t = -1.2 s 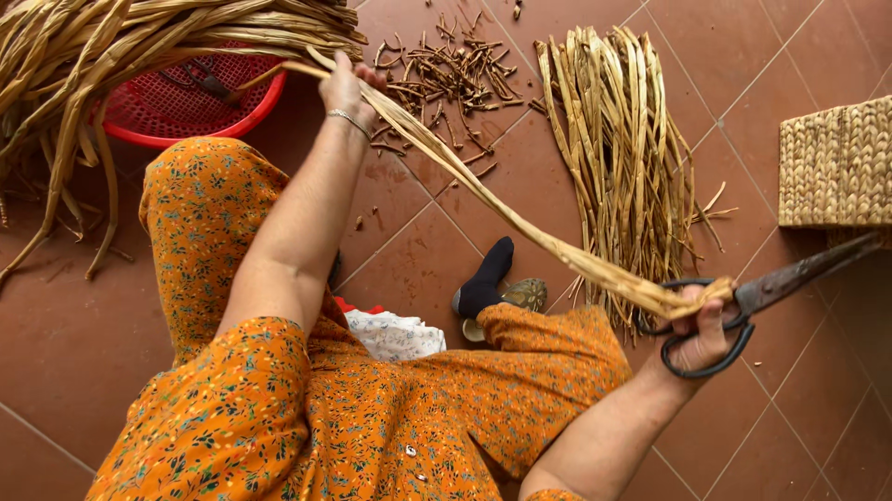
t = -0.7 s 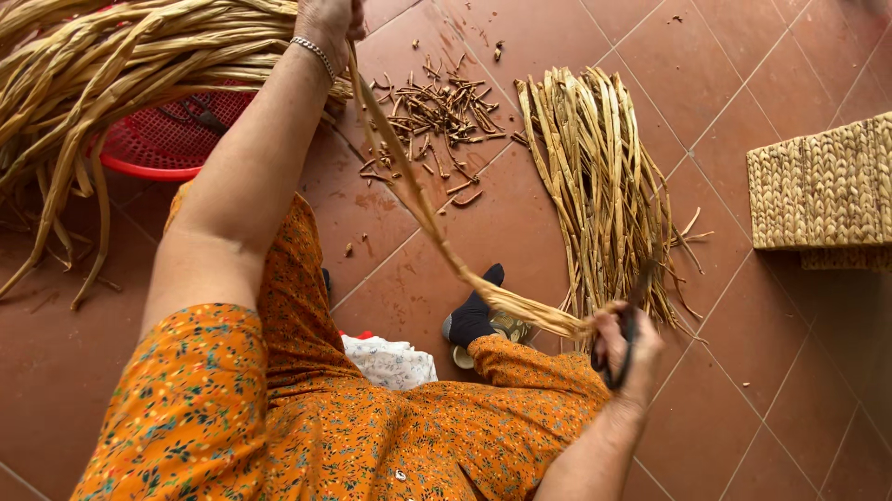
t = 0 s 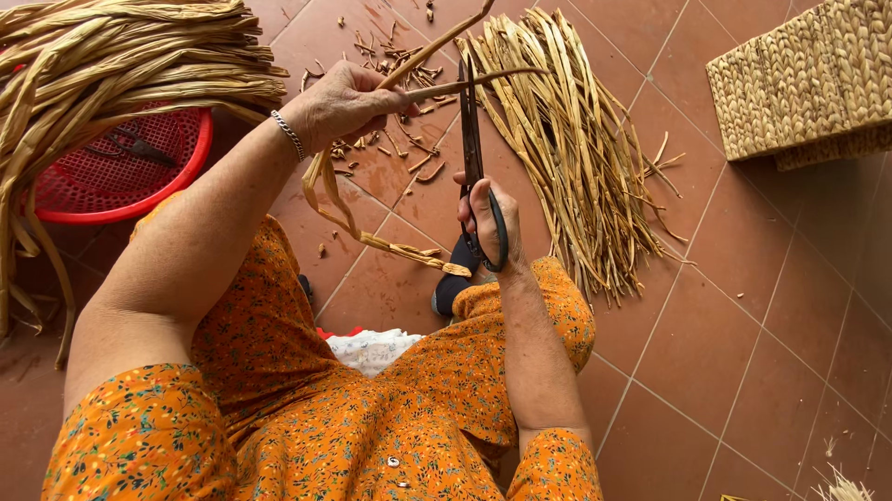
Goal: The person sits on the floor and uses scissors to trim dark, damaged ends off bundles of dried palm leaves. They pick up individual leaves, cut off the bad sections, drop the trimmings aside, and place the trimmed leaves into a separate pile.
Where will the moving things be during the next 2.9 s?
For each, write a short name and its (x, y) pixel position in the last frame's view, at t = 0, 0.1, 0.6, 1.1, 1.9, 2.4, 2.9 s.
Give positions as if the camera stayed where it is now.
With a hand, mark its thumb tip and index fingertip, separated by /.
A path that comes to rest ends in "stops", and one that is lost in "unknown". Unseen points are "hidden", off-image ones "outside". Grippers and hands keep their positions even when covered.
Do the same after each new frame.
large black-handled scissors: (474, 174) (472, 172) (493, 159) (513, 160) (582, 191) (640, 249) (697, 357)
small bunch of long dried leaves: (315, 184) (313, 183) (305, 176) (305, 180) hidden hidden (639, 180)
left hand: (406, 99)/(411, 115) (406, 102)/(410, 117) (403, 102)/(404, 123) (390, 128)/(374, 132) unknown
right hand: (483, 184)/(458, 184) (478, 183)/(455, 185) (500, 171)/(468, 169) (516, 170)/(492, 171) (599, 190)/(555, 185) (658, 266)/(609, 237) (717, 389)/(678, 318)

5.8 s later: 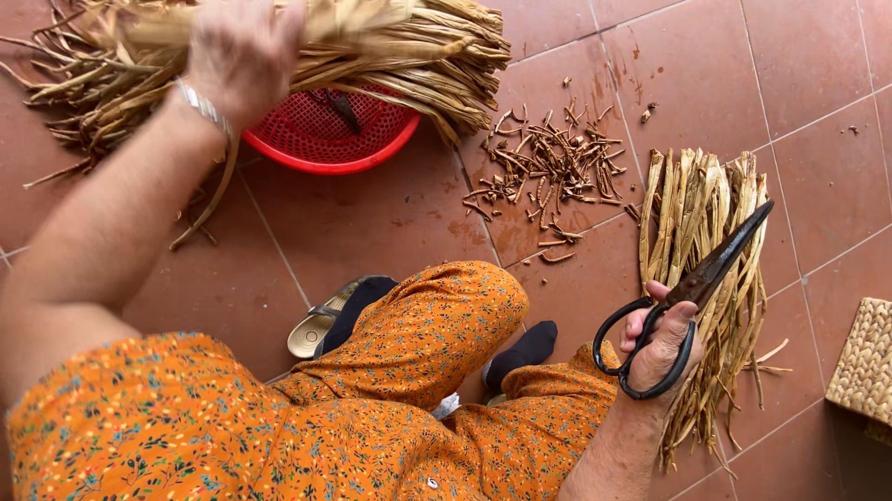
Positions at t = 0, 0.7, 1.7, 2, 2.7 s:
large black-handled scissors: (682, 296) (665, 284) (682, 292) (710, 323) (716, 340)
right hand: (692, 308)/(650, 288) (670, 297)/(632, 280) (653, 292)/(647, 273) (670, 315)/(685, 287) (658, 324)/(674, 315)

